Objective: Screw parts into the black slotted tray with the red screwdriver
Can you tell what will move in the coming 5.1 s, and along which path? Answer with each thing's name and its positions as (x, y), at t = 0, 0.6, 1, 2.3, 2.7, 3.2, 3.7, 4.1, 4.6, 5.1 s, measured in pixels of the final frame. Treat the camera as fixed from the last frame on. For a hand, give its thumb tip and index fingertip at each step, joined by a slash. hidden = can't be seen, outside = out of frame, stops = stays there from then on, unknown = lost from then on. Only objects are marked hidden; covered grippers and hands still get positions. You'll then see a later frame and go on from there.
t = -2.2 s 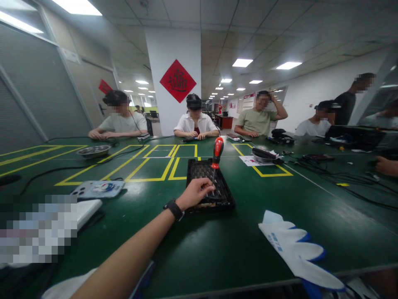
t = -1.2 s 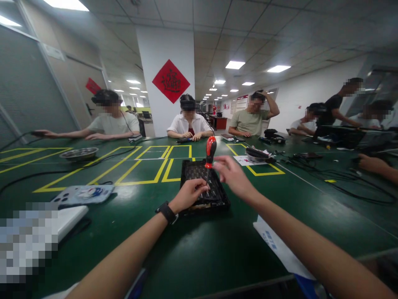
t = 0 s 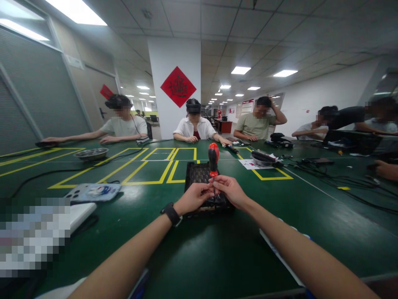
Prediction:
left hand: (215, 193)/(216, 196) (216, 197)/(214, 199) (214, 195)/(214, 198) (214, 198)/(216, 199) (213, 197)/(215, 200) (215, 199)/(216, 199) (216, 201)/(212, 198) (215, 200)/(213, 201) (216, 201)/(215, 199) (214, 197)/(218, 186)

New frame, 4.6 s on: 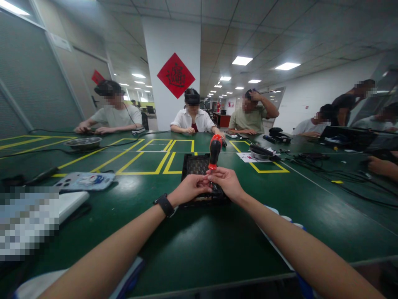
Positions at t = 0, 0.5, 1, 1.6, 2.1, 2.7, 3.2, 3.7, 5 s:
red and black screwdriver: (213, 162) (214, 161) (217, 162) (214, 160) (215, 161) (203, 167) (167, 172) (171, 176) (171, 176)
black slotted tray: (205, 178) (205, 178) (205, 178) (205, 178) (205, 178) (205, 178) (205, 178) hidden (299, 186)
left hand: (213, 191)/(212, 189) (211, 187)/(215, 176) (213, 189)/(210, 190) (212, 188)/(211, 190) (212, 187)/(211, 190) (200, 163)/(204, 158) (171, 167)/(165, 165) (176, 173)/(170, 165) (176, 174)/(171, 165)
right hand: (209, 177)/(207, 173) (212, 174)/(207, 167) (211, 176)/(211, 170) (212, 173)/(207, 168) (211, 175)/(210, 170) (208, 175)/(204, 177) (223, 160)/(221, 164) unknown

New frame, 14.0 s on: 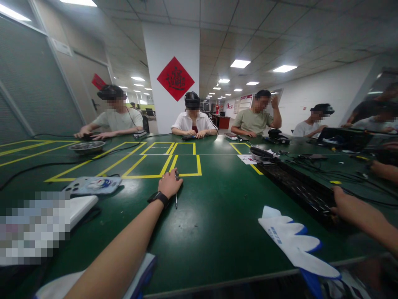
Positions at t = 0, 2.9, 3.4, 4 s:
black slotted tray: (297, 188) (301, 190) (307, 190) (217, 185)
right hand: (331, 206)/(331, 192) (318, 183)/(320, 180) (330, 183)/(332, 188) (236, 177)/(237, 182)

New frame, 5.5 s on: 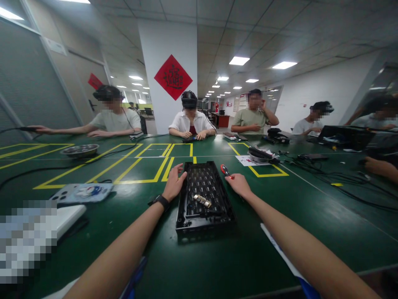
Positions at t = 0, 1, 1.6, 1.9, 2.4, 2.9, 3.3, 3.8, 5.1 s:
red and black screwdriver: (227, 174) (226, 185) stops
small brass-colored metal part: (202, 200) (198, 205) (190, 226) (190, 227) (191, 227) (195, 228) (193, 229) stops
left hand: (184, 172)/(182, 164) (183, 183)/(187, 174) (181, 181)/(181, 173) (182, 182)/(184, 173) (181, 182)/(185, 173) (181, 182)/(185, 171) (182, 183)/(182, 167) (181, 181)/(184, 172) (182, 182)/(184, 170)
right hand: (227, 177)/(229, 182) (201, 199)/(203, 200) (198, 223)/(193, 213) (197, 223)/(194, 216) (197, 223)/(196, 218) stops

